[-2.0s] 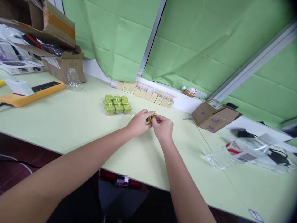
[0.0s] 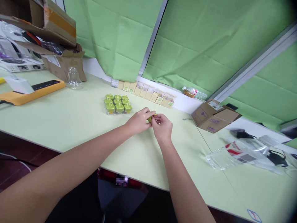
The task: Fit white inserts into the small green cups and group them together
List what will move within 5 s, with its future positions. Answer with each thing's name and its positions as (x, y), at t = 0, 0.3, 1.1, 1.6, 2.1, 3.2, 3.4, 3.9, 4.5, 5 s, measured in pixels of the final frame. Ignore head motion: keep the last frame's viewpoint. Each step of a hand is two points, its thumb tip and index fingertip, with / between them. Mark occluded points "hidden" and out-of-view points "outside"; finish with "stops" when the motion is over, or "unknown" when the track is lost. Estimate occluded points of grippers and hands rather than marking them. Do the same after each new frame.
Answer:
left hand: (151, 122)/(157, 114) (151, 121)/(156, 113) (150, 121)/(154, 114) (150, 122)/(154, 115) (150, 122)/(155, 116) (151, 122)/(156, 115) (151, 123)/(157, 115) (152, 123)/(159, 113) (153, 117)/(152, 115) (154, 115)/(155, 116)

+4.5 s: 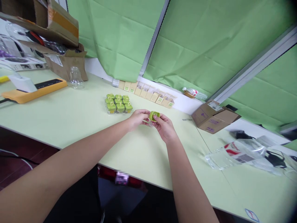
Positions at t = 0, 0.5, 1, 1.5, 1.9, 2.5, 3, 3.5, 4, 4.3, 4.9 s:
small green cup with yellow loop: (155, 116) (155, 115) (155, 115) (153, 112) (151, 111) (150, 111) (151, 113) (152, 113) (152, 113) (152, 112) (149, 109)
small white insert: hidden hidden hidden (152, 123) (151, 122) (155, 120) (156, 119) (157, 119) (161, 116) (159, 117) (159, 113)
left hand: (153, 117)/(153, 115) (154, 115)/(155, 116) (155, 115)/(155, 116) (152, 111)/(151, 110) (150, 109)/(149, 110) (150, 110)/(148, 111) (151, 111)/(149, 112) (151, 111)/(150, 112) (151, 110)/(150, 112) (151, 110)/(150, 112) (149, 107)/(148, 110)
right hand: (154, 116)/(155, 115) (154, 115)/(155, 116) (154, 115)/(154, 116) (160, 113)/(157, 112) (148, 123)/(147, 119) (152, 119)/(152, 116) (152, 120)/(153, 116) (153, 121)/(154, 116) (157, 116)/(161, 113) (156, 115)/(159, 114) (161, 112)/(161, 111)

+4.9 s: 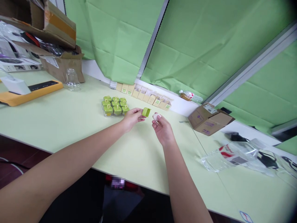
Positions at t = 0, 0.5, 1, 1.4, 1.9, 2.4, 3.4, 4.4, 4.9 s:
left hand: (145, 110)/(144, 113) (147, 110)/(146, 113) (146, 112)/(145, 115) (149, 112)/(150, 115) stops
right hand: (157, 116)/(157, 114) (154, 116)/(154, 115) (148, 118)/(149, 114) (151, 117)/(155, 115) (150, 117)/(152, 116) (149, 117)/(153, 116) (150, 117)/(150, 117) unknown

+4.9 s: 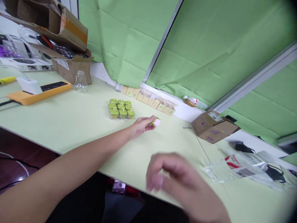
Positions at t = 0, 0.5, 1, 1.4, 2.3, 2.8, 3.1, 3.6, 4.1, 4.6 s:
small green cup with yellow loop: (155, 121) (154, 120) (154, 120) (152, 116) (152, 117) (152, 117) (153, 115) (153, 114) (151, 116) (151, 117)
small white insert: (157, 123) (156, 122) (156, 122) (152, 119) (151, 120) (152, 120) stops
left hand: (155, 116)/(157, 120) (154, 116)/(156, 119) (155, 116)/(156, 120) (152, 112)/(153, 116) (153, 112)/(152, 118) (152, 112)/(154, 117) (152, 112)/(155, 116) (153, 111)/(155, 115) (150, 112)/(151, 115) (149, 113)/(150, 117)

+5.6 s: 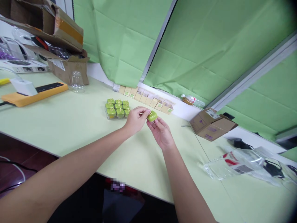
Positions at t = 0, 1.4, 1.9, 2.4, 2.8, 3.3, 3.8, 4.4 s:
small green cup with yellow loop: (152, 116) (148, 117) (149, 119) (150, 120) (151, 122) (150, 124) (149, 123) (149, 126)
left hand: (150, 111)/(152, 114) (154, 119)/(151, 116) (154, 121)/(151, 117) (153, 124)/(152, 117) (154, 127)/(154, 121) (153, 129)/(154, 122) (153, 129)/(154, 123) (152, 130)/(154, 126)
right hand: (156, 119)/(154, 116) (159, 118)/(156, 119) (157, 120)/(155, 121) (160, 120)/(156, 121) (156, 122)/(154, 123) (155, 122)/(153, 124) (154, 123)/(151, 124) (152, 123)/(150, 124)

